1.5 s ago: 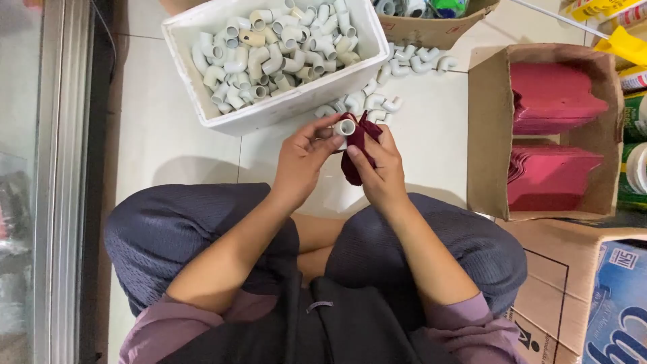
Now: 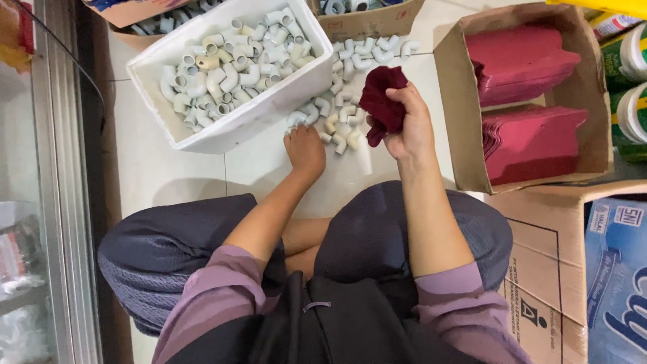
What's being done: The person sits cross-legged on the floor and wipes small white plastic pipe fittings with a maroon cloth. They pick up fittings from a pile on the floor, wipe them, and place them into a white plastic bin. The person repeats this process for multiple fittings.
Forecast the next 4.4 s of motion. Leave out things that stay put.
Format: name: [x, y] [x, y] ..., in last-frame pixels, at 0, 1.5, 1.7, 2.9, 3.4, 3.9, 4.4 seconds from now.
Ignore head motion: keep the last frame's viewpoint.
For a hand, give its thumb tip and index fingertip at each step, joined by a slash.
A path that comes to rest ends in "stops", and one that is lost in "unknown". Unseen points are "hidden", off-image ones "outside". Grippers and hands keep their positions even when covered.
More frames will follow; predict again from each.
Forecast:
maroon cloth: [382, 101] [326, 138] [314, 143] [387, 104] [385, 101] [347, 118] [332, 143]
white elbow pipe fitting: hidden hidden hidden [292, 132] [299, 136] [305, 138] [304, 140]
left hand: [314, 139]/[313, 137] [301, 137]/[298, 121] [292, 131]/[298, 123] [260, 62]/[264, 54] [304, 131]/[307, 130] [309, 148]/[301, 143] [314, 147]/[302, 132]
right hand: [388, 92]/[390, 81] [314, 145]/[316, 135] [306, 155]/[300, 141] [404, 80]/[390, 82] [391, 97]/[395, 99] [363, 88]/[348, 84] [333, 118]/[318, 111]

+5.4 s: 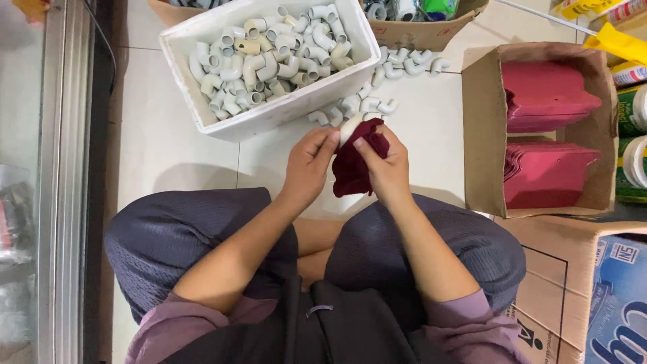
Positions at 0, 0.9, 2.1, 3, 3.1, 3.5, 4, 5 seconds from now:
maroon cloth: [357, 159] [373, 166] [425, 120] [404, 124] [401, 121] [354, 128] [364, 157] [358, 154]
white elbow pipe fitting: [325, 118] [325, 118] [325, 118] [343, 127] [345, 125] [340, 143] [341, 140] [341, 146]
left hand: [337, 132]/[345, 130] [351, 139]/[352, 128] [330, 113]/[322, 114] [339, 136]/[329, 132] [344, 132]/[333, 127] [343, 150]/[332, 135] [340, 151]/[337, 129] [349, 158]/[340, 135]
right hand: [358, 139]/[362, 140] [347, 138]/[354, 142] [442, 104]/[430, 105] [424, 105]/[407, 110] [421, 105]/[406, 111] [356, 133]/[357, 122] [344, 147]/[353, 151] [346, 151]/[347, 142]

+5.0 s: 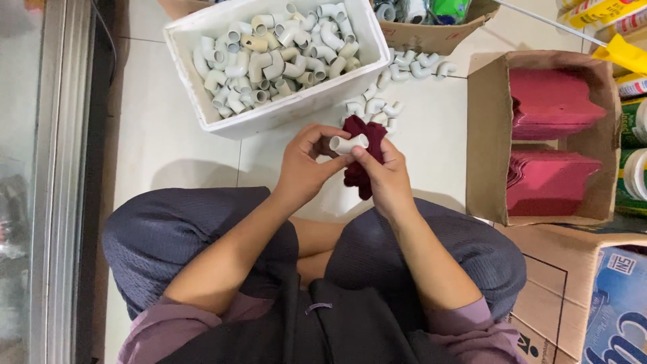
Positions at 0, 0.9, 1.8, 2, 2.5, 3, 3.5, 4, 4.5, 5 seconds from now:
maroon cloth: [364, 154] [446, 122] [415, 126] [408, 128] [369, 141] [381, 143] [379, 153] [386, 138] [381, 147] [369, 141]
white elbow pipe fitting: hidden hidden [345, 146] [348, 140] [354, 148] [359, 143] [358, 134] [363, 127] [358, 138] [341, 152]
left hand: [355, 157]/[347, 133] [365, 120]/[365, 111] [341, 154]/[333, 147] [345, 147]/[337, 141] [355, 155]/[349, 142] [356, 143]/[347, 127] [354, 141]/[354, 132] [353, 131]/[351, 119] [349, 137]/[355, 131] [345, 138]/[353, 144]
right hand: [352, 150]/[354, 141] [465, 104]/[447, 100] [424, 108]/[417, 111] [430, 102]/[411, 111] [375, 130]/[370, 131] [359, 149]/[371, 139] [366, 156]/[370, 146] [384, 123]/[380, 126] [356, 143]/[370, 153] [361, 143]/[359, 142]

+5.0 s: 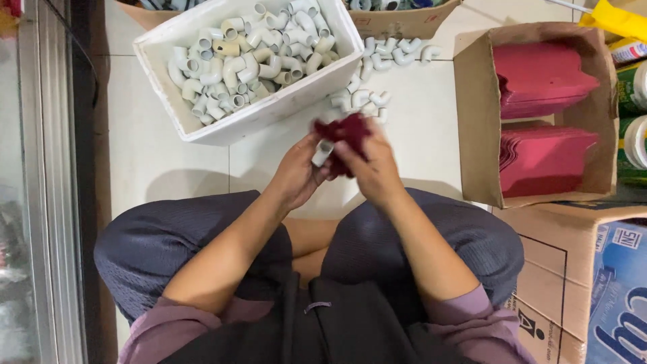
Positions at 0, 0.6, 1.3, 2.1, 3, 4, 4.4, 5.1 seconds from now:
maroon cloth: [345, 140] [443, 99] [412, 106] [342, 150] [345, 147] [332, 141] [411, 114] [438, 102]
white elbow pipe fitting: hidden hidden [332, 125] [317, 143] [322, 143] [316, 152] [296, 95] hidden
left hand: [324, 138]/[333, 143] [348, 94]/[343, 85] [334, 129]/[327, 124] [324, 149]/[310, 132] [318, 139]/[319, 125] [330, 158]/[315, 139] [284, 89]/[289, 86] [355, 134]/[344, 127]
right hand: [335, 143]/[336, 142] [435, 99]/[449, 87] [400, 104]/[409, 94] [320, 149]/[327, 148] [324, 152]/[330, 147] [328, 152]/[314, 135] [405, 104]/[404, 107] [437, 99]/[449, 91]

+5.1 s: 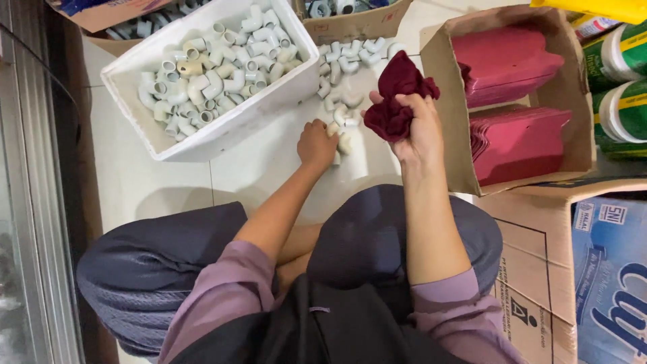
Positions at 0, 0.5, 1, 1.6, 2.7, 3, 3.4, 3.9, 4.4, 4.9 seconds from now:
maroon cloth: [398, 96] [316, 110] [288, 135] [315, 128] [314, 171] [327, 162] [396, 107] [365, 116] [321, 154] [325, 134]
cream elbow pipe fitting: [334, 129] [300, 130] [282, 141] [298, 145] [306, 143] [293, 101] [260, 33] stops
off-white elbow pipe fitting: [336, 159] [336, 159] [336, 159] [336, 159] [336, 159] [336, 159] [336, 159] [319, 142] [297, 145] [304, 137]
left hand: [335, 136]/[324, 130] [308, 139]/[293, 130] [295, 151]/[280, 134] [291, 146]/[297, 138] [292, 142]/[297, 130] [274, 104]/[281, 105] [333, 126]/[329, 121] [320, 149]/[311, 142] [293, 150]/[291, 135] [311, 151]/[305, 145]
right hand: [396, 93]/[408, 84] [309, 127]/[319, 127] [284, 152]/[280, 140] [312, 143]/[320, 158] [304, 149]/[300, 155] [328, 119]/[325, 151] [384, 95]/[400, 101] [359, 95]/[362, 105] [304, 137]/[311, 153] [301, 147]/[319, 148]

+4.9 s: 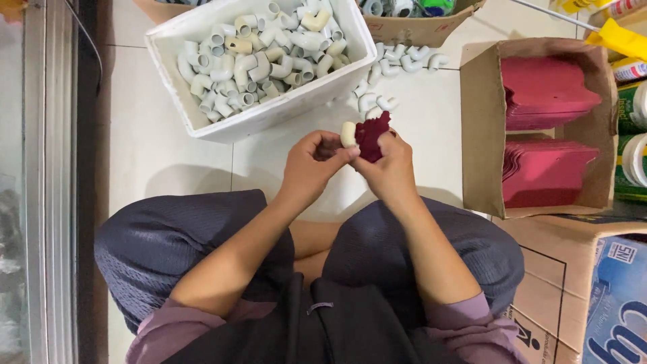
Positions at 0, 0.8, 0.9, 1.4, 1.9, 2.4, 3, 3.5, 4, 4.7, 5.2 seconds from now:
maroon cloth: [372, 135] [376, 135] [391, 130] [398, 134] [447, 121] [417, 111] [357, 152] [370, 157] [352, 151] [504, 121] [493, 111]
off-white elbow pipe fitting: [349, 135] [339, 127] [340, 128] hidden hidden hidden hidden hidden hidden hidden hidden
cream elbow pipe fitting: [374, 147] [374, 147] [374, 147] [374, 147] [372, 146] [366, 139] [332, 141] [336, 135] [326, 131] hidden hidden
left hand: [357, 151]/[348, 144] [327, 130]/[342, 129] [327, 128]/[342, 125] [273, 84]/[286, 79] [374, 143]/[359, 141] [370, 146]/[358, 138] [338, 154]/[325, 134] [336, 150]/[329, 131] [329, 134]/[331, 127] [381, 104]/[379, 80] [427, 92]/[433, 62]
right hand: [345, 145]/[363, 149] [358, 143]/[357, 136] [376, 137]/[369, 123] [403, 110]/[400, 127] [467, 97]/[459, 114] [412, 107]/[433, 90] [347, 142]/[345, 123] [367, 132]/[361, 134] [350, 139]/[346, 124] [532, 105]/[518, 126] [512, 95]/[506, 111]

